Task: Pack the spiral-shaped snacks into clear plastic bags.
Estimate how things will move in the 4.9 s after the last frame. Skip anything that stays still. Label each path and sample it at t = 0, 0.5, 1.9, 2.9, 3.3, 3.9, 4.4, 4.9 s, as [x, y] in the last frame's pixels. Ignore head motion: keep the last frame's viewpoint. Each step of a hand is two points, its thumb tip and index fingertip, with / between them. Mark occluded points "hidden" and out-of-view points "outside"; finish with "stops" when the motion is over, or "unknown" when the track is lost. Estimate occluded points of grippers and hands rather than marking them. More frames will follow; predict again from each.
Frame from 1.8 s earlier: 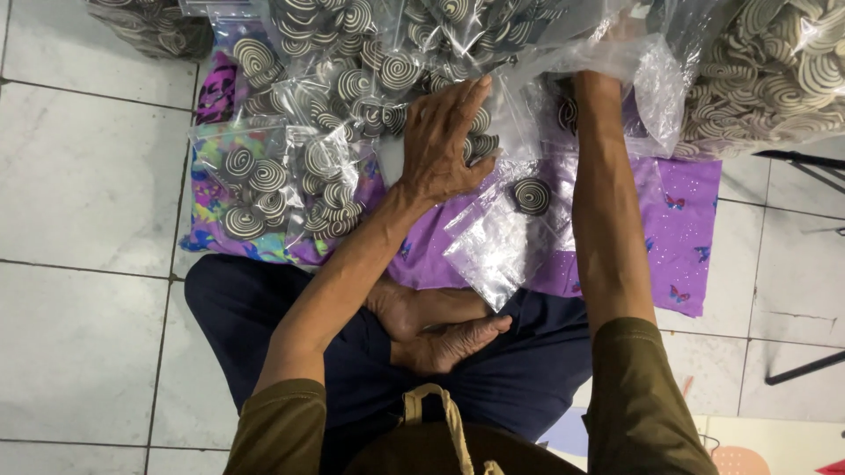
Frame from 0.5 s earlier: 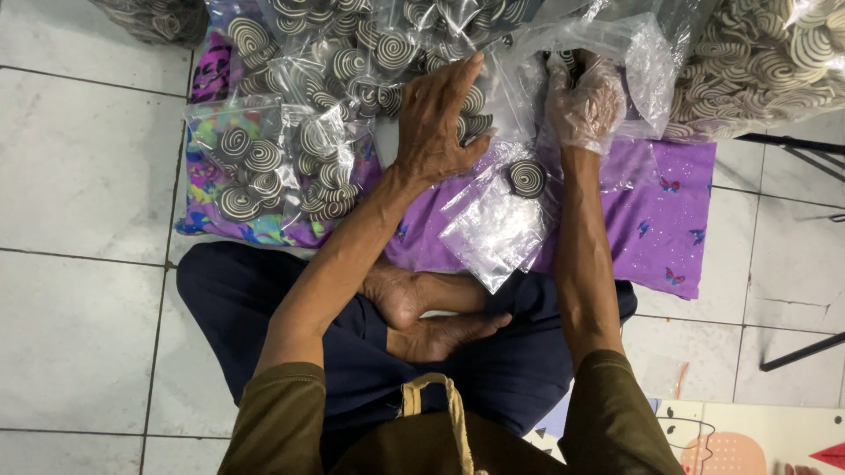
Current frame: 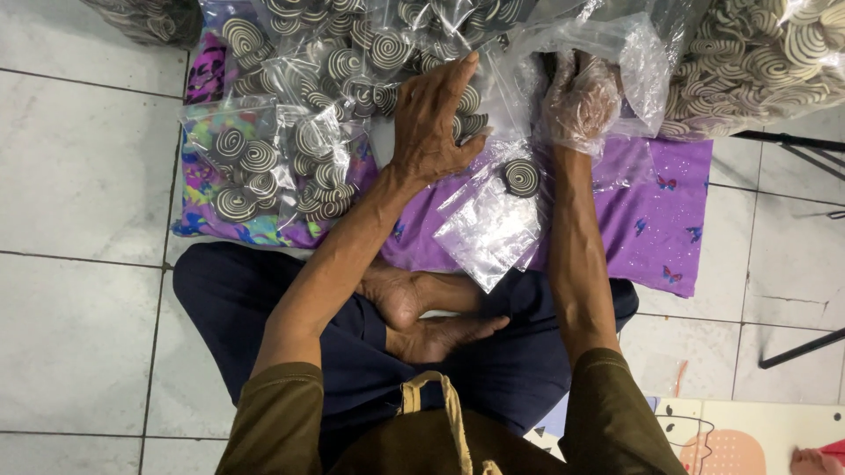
dark spiral snack: hidden hidden [558, 78] [507, 113] [492, 109] [482, 114] [484, 121] [485, 123]
left hand: [492, 124]/[468, 61] [497, 134]/[461, 58] [494, 133]/[465, 62] [479, 132]/[464, 68] [482, 127]/[458, 63] [478, 129]/[458, 63] [485, 139]/[469, 68] [497, 153]/[473, 72]
right hand: [567, 56]/[570, 88] [576, 50]/[584, 59] [540, 69]/[563, 52] [521, 108]/[531, 96] [521, 111]/[527, 106] [511, 113]/[507, 121] [516, 126]/[512, 115] [512, 121]/[506, 130]

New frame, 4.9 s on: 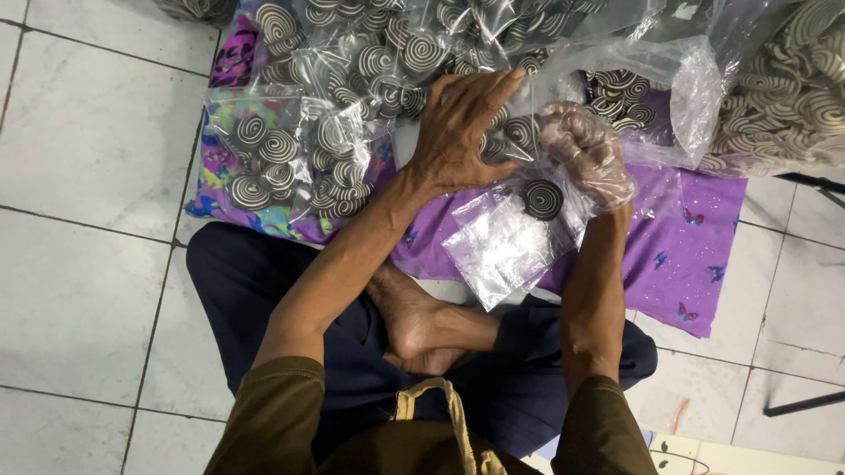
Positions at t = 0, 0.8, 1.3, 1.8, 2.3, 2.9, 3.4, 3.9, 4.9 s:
small clear bag of spiral snacks: [506, 135] [500, 140] [488, 155] [490, 162] [488, 169] [489, 164] [497, 155] [488, 167] [482, 172]
left hand: [527, 163]/[515, 79] [492, 104]/[490, 62] [493, 99]/[498, 66] [500, 107]/[499, 68] [494, 104]/[505, 73] [493, 99]/[506, 74] [500, 100]/[510, 82] [497, 102]/[502, 117] [508, 117]/[510, 116]
right hand: [549, 133]/[541, 141] [555, 112]/[557, 113] [545, 129]/[541, 128] [535, 121]/[541, 131] [542, 135]/[546, 147] [534, 134]/[541, 130] [560, 131]/[567, 140] [542, 133]/[549, 141] [523, 127]/[531, 129]

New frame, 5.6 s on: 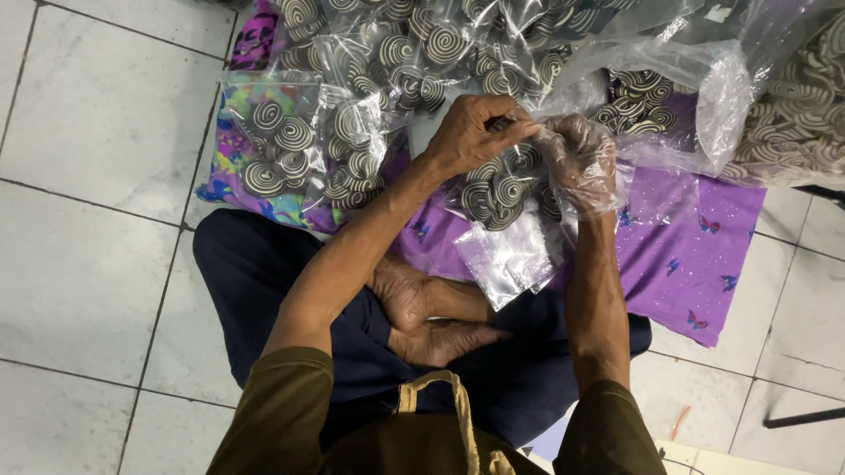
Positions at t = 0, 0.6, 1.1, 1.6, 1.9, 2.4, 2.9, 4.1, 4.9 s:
small clear bag of spiral snacks: [502, 181] [493, 166] [499, 170] [495, 178] [503, 165] [502, 155] [496, 163] hidden hidden
left hand: [535, 124]/[529, 129] [523, 114]/[525, 114] [521, 106]/[506, 118] [521, 114]/[504, 120] [519, 103]/[500, 114] [513, 93]/[494, 114] [520, 106]/[518, 114] [493, 60]/[539, 94] [528, 106]/[540, 95]
right hand: [545, 134]/[548, 138] [547, 125]/[554, 142] [546, 127]/[548, 149] [539, 125]/[546, 146] [555, 119]/[559, 139] [567, 110]/[570, 140] [550, 122]/[549, 149] [579, 89]/[572, 103] [611, 101]/[618, 95]

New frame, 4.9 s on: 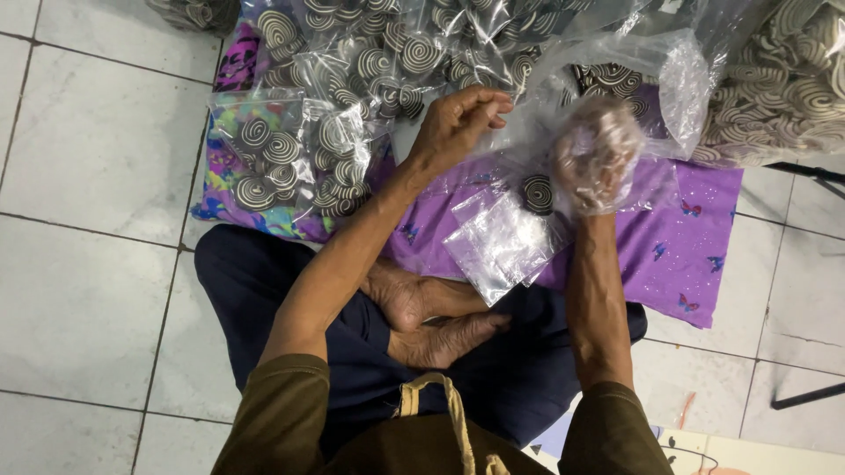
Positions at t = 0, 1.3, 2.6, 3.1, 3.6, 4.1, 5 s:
empty clear plastic bag: hidden [611, 180] [533, 159] [492, 84] [481, 80] [459, 167] [497, 166]
left hand: [498, 111]/[509, 100] [505, 161]/[514, 124] [486, 108]/[505, 114] [464, 84]/[474, 78] [498, 122]/[492, 117] [486, 118]/[486, 126] [492, 113]/[496, 110]
right hand: [574, 101]/[579, 95] [590, 160]/[576, 155] [572, 149]/[546, 157] [515, 122]/[520, 134] [531, 115]/[533, 120] [525, 133]/[510, 117] [513, 117]/[510, 120]

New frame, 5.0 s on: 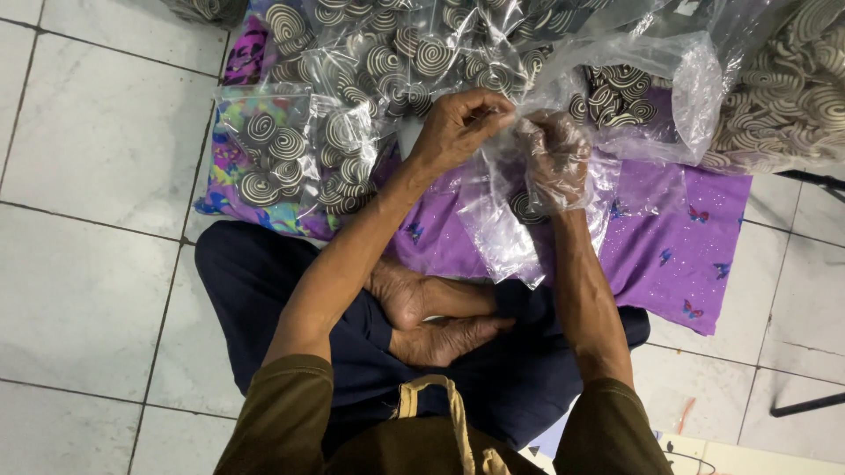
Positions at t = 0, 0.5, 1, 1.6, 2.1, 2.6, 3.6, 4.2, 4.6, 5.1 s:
empty clear plastic bag: [508, 169] [501, 178] [502, 175] [517, 170] [519, 129] [517, 131] [507, 133] [504, 134] [510, 130] [511, 133]
left hand: [505, 116]/[509, 113] [515, 121]/[521, 111] [514, 123]/[522, 111] [513, 130]/[522, 104] [546, 155]/[518, 84] [536, 177]/[531, 86] [535, 169]/[514, 73] [510, 144]/[514, 78] [529, 155]/[516, 81] [529, 152]/[517, 84]
right hand: [526, 120]/[523, 122] [579, 151]/[550, 139] [577, 153]/[559, 142] [578, 138]/[569, 131] [567, 118]/[589, 120] [546, 115]/[538, 96] [528, 129]/[524, 118] [511, 129]/[496, 125] [592, 167]/[590, 103] [569, 107]/[581, 83]

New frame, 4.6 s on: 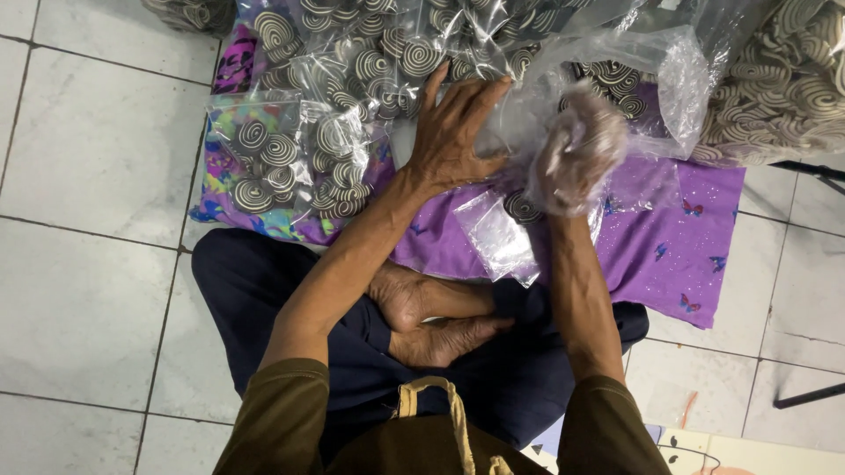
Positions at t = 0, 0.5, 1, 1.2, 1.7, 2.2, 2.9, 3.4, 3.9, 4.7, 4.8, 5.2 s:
empty clear plastic bag: [502, 129] [504, 131] [504, 131] [504, 131] [504, 130] [498, 131] [505, 131] [504, 132] [505, 134] [500, 129] [497, 129] [484, 132]
dark spiral snack: hidden hidden hidden hidden hidden hidden hidden hidden hidden [577, 94] [563, 104] [473, 127]
left hand: [522, 153]/[507, 80] [522, 151]/[508, 83] [524, 156]/[511, 86] [523, 151]/[510, 84] [522, 149]/[508, 82] [523, 157]/[505, 84] [529, 156]/[507, 81] [527, 160]/[509, 84] [526, 163]/[512, 88] [524, 152]/[502, 82] [523, 150]/[499, 80] [523, 160]/[488, 74]
right hand: [583, 163]/[579, 99] [561, 104]/[572, 80] [562, 99]/[560, 92] [562, 104]/[569, 80] [573, 96]/[584, 68] [522, 143]/[525, 114] [596, 84]/[645, 62] [574, 76]/[581, 82] [587, 81]/[623, 67] [608, 93]/[600, 84] [595, 101]/[591, 85] [519, 142]/[516, 105]

